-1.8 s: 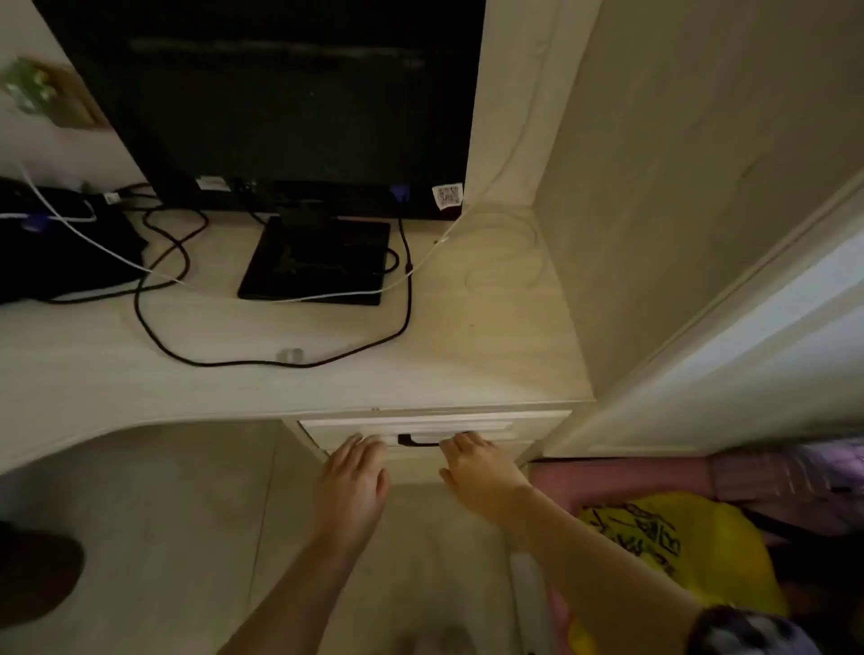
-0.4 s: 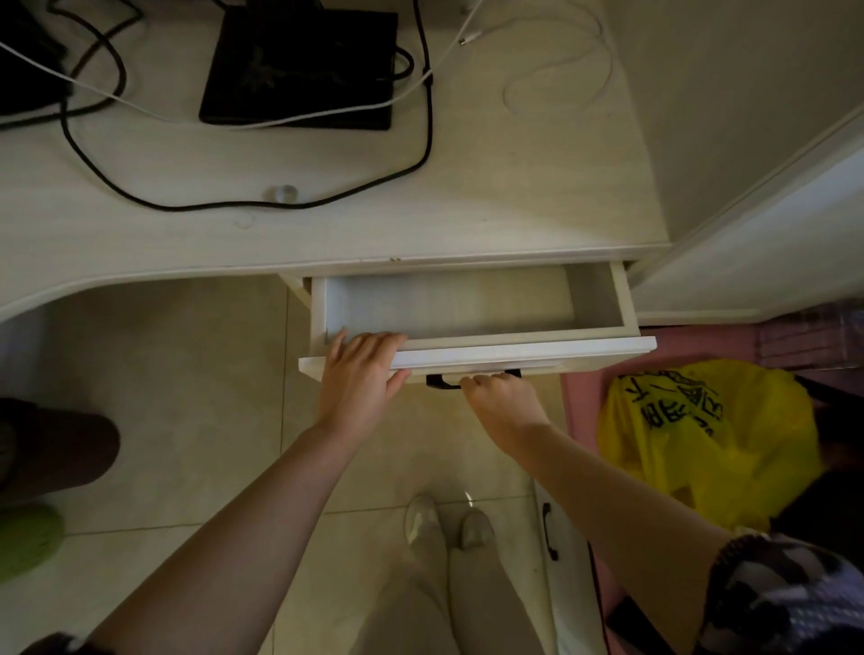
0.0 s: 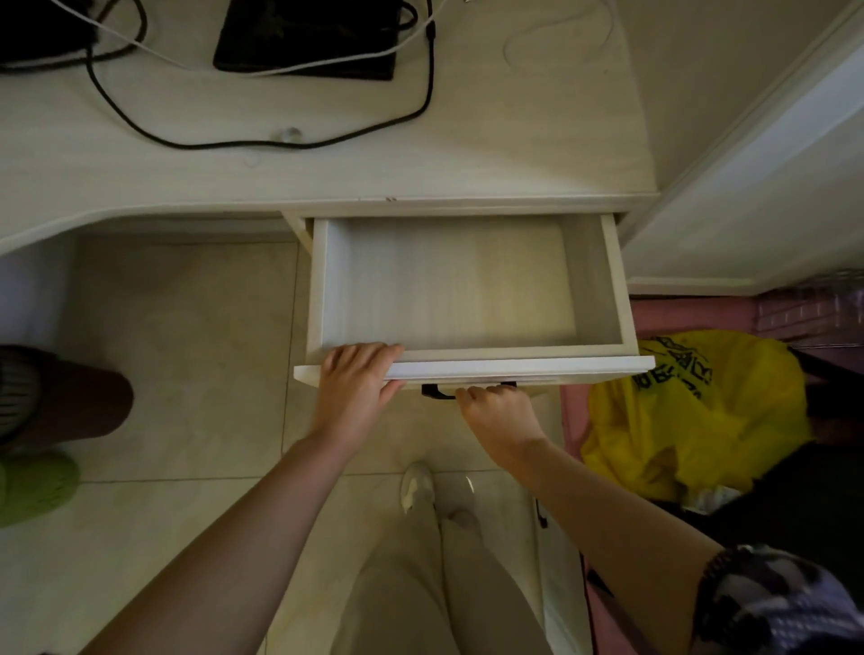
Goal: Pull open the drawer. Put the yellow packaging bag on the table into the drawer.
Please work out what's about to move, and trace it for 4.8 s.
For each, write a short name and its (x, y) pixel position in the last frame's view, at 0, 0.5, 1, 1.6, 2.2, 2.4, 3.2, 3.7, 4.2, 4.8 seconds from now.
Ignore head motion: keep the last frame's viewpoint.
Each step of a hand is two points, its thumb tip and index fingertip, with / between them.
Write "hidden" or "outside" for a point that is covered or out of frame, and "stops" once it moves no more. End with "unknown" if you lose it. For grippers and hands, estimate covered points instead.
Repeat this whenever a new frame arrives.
white wooden drawer with black handle: (470, 294) (468, 309) (470, 311) (502, 295) (502, 295) (502, 295) hidden hidden hidden hidden
left hand: (399, 384)/(396, 350) (402, 458)/(401, 425) (387, 462)/(396, 426) (135, 569)/(142, 530) outside outside outside outside outside outside
right hand: (503, 461)/(489, 440) (506, 508)/(494, 483) (487, 496)/(463, 448) (252, 515)/(254, 488) outside outside outside outside outside outside

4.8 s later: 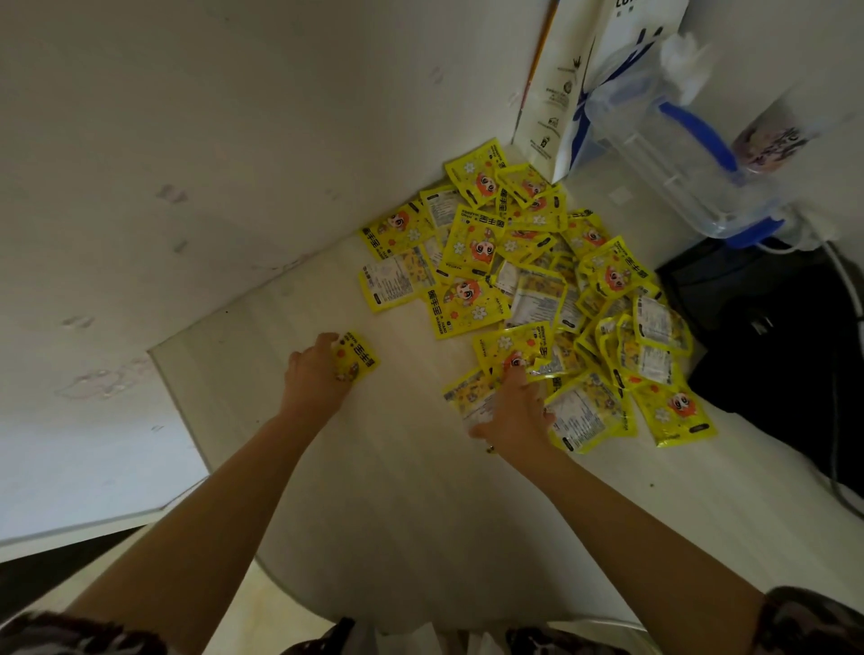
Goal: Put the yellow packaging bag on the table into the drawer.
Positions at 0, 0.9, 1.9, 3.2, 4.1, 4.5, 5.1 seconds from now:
bunch of yellow packets: (346, 359) (393, 277) (384, 301) (465, 314) (473, 409) (497, 465) (460, 589)
bunch of yellow packets: (505, 365) (511, 373) (506, 385) (569, 422) (608, 430) (624, 494) outside
left hand: (348, 372)/(335, 338) (399, 290)/(387, 251) (388, 319)/(368, 314) (478, 323)/(450, 315) (489, 417)/(483, 408) (513, 479)/(509, 465) (469, 619)/(469, 611)
right hand: (466, 434)/(513, 379) (541, 373)/(527, 359) (522, 385)/(511, 364) (588, 419)/(571, 400) (622, 442)/(617, 410) (631, 497)/(635, 471) outside

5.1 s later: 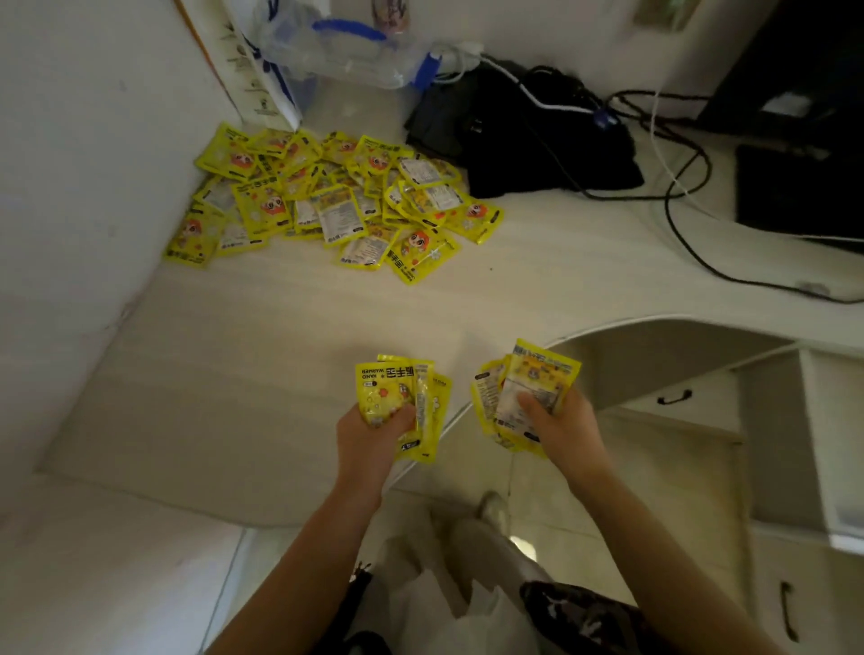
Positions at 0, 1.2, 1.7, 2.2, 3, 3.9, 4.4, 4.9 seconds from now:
bunch of yellow packets: (401, 405) (832, 616) outside outside (792, 474) (827, 485) (824, 472) (824, 472)
bunch of yellow packets: (525, 394) outside outside outside (841, 490) outside outside outside
left hand: (411, 409)/(404, 402) outside outside outside outside/(848, 471) outside/(859, 482) outside (810, 651)/(783, 630)
right hand: (520, 394)/(526, 382) outside outside outside outside outside outside outside/(848, 558)

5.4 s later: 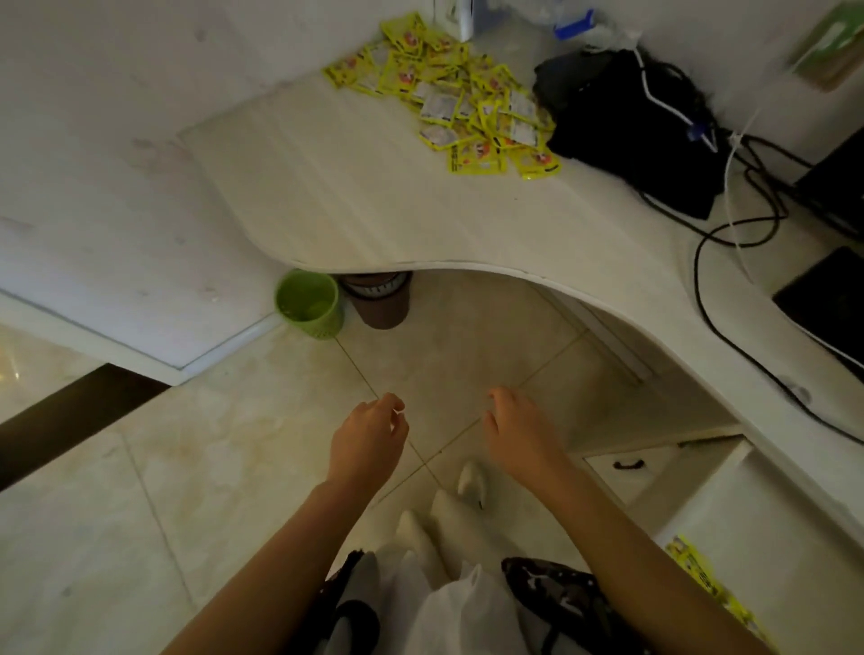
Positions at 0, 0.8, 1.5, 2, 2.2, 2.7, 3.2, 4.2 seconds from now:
bunch of yellow packets: (439, 104) (439, 104) (439, 104) (442, 104) (439, 103) (431, 88) (445, 130) (446, 134)
bunch of yellow packets: (522, 105) (522, 105) (522, 105) (520, 109) (517, 109) (522, 104) (511, 135) (504, 135)
left hand: (400, 410)/(402, 403) (418, 194)/(419, 197) (431, 101)/(430, 98) (445, 105)/(427, 95) (441, 104)/(424, 90) (431, 95)/(434, 80) (441, 129)/(438, 125) (442, 137)/(435, 126)
right hand: (488, 406)/(490, 390) (497, 188)/(498, 185) (521, 113)/(524, 111) (526, 116)/(521, 91) (519, 110)/(523, 92) (525, 101)/(530, 96) (518, 132)/(517, 125) (516, 131)/(519, 124)

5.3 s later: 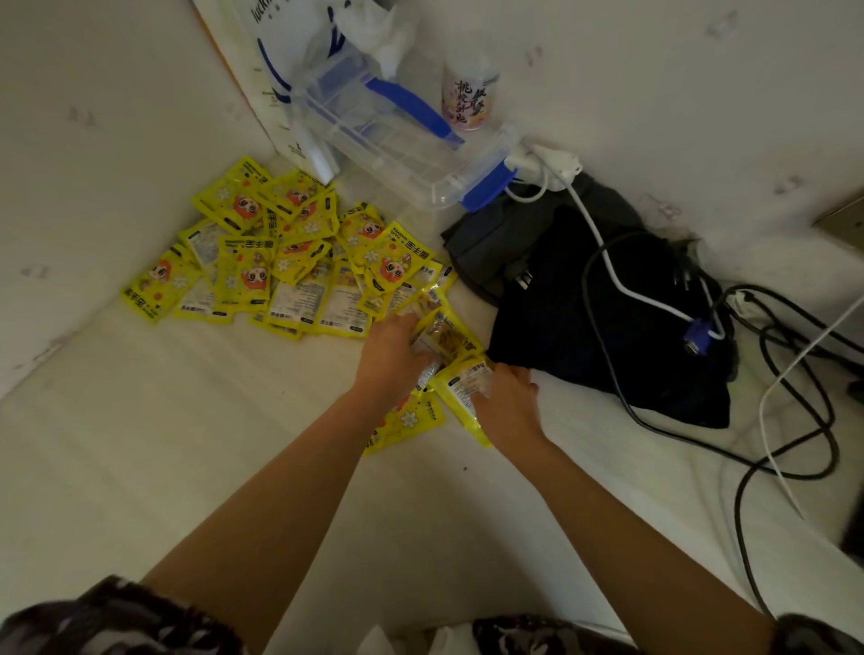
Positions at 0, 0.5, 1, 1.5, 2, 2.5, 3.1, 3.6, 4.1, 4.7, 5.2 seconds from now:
bunch of yellow packets: (425, 348) (415, 347) (402, 359) (388, 402) (462, 546) outside outside outside outside outside outside
bunch of yellow packets: (468, 393) (469, 392) (496, 394) (502, 431) (556, 601) outside outside outside outside outside outside
left hand: (433, 357)/(422, 342) (414, 350)/(394, 332) (405, 355)/(392, 344) (386, 406)/(388, 399) (459, 557)/(466, 542) outside outside outside outside outside outside
right hand: (475, 392)/(490, 377) (478, 388)/(490, 373) (509, 391)/(520, 384) (511, 432)/(524, 421) (569, 637)/(580, 617) outside outside outside outside outside outside

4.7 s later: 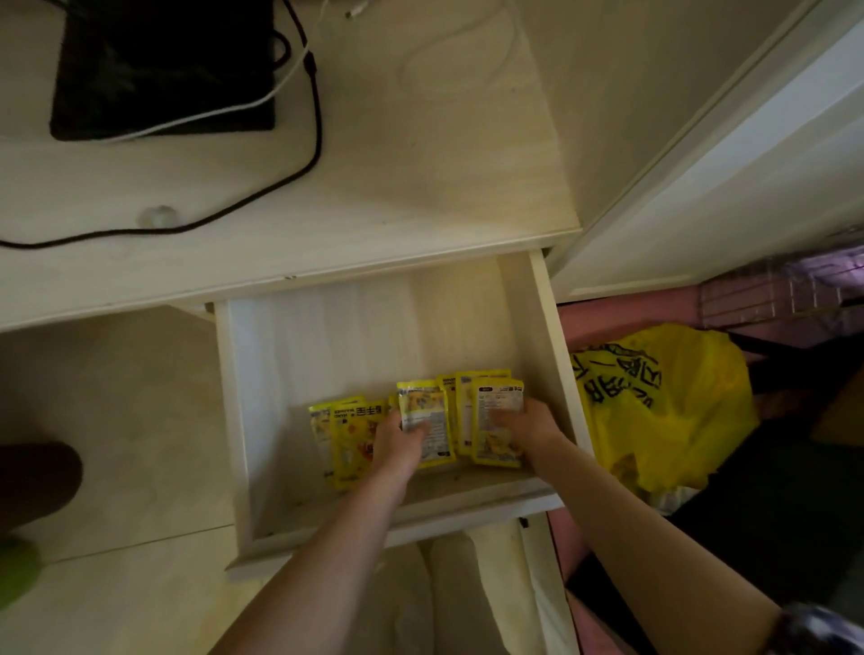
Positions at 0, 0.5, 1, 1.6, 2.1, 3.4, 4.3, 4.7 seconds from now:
left hand: (424, 418)/(409, 412) (409, 451)/(406, 436) (303, 548)/(308, 534) outside outside outside outside outside
right hand: (492, 415)/(490, 407) (518, 422)/(521, 424) (438, 488)/(437, 464) outside outside outside outside outside

